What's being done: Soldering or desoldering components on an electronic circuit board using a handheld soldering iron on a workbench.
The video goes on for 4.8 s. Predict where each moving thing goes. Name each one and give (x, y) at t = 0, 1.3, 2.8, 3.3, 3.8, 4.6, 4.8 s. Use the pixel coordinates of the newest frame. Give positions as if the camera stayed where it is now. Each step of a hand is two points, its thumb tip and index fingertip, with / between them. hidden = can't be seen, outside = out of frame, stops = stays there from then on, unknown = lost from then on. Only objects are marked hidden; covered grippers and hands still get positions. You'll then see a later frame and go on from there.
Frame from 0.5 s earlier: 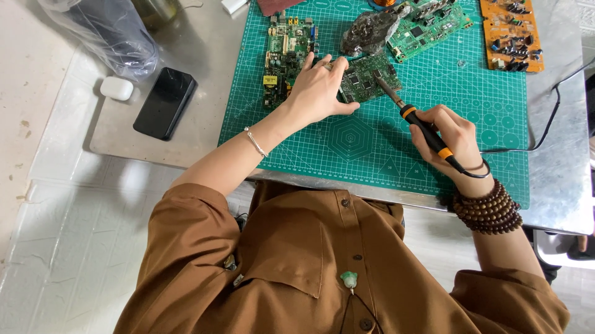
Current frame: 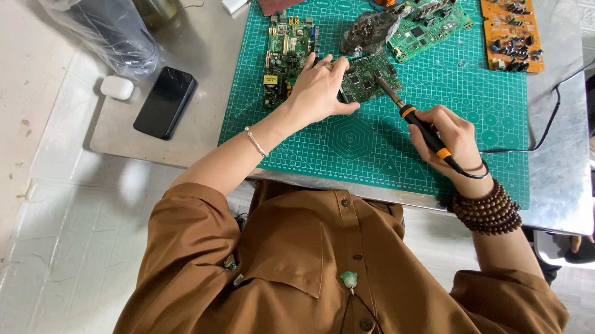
black and orange soldering iron: (420, 125) (417, 121) (408, 119) (413, 125) (417, 125) (429, 125) (427, 127)
right hand: (410, 127)/(420, 121) (406, 125)/(415, 117) (399, 125)/(410, 114) (405, 127)/(415, 119) (408, 129)/(418, 123) (422, 125)/(431, 123) (421, 127)/(429, 125)

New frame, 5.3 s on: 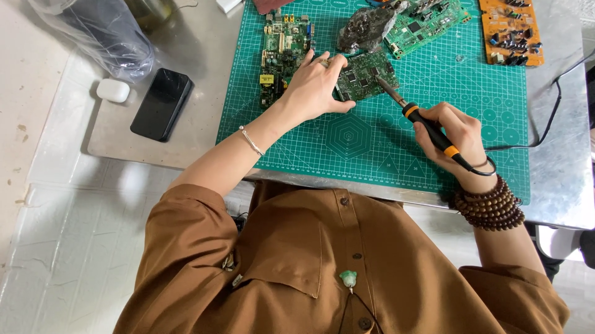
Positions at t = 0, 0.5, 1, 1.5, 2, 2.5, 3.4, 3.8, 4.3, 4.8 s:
black and orange soldering iron: (422, 122) (418, 123) (411, 126) (424, 122) (441, 113) (442, 112) (426, 119) (425, 119) (422, 119) (414, 122)
right hand: (416, 123)/(424, 120) (410, 126)/(419, 120) (404, 129)/(413, 122) (418, 121)/(428, 119) (434, 109)/(436, 111) (437, 108)/(439, 109) (419, 119)/(427, 116) (417, 119)/(425, 117) (415, 120)/(423, 118) (405, 126)/(414, 117)

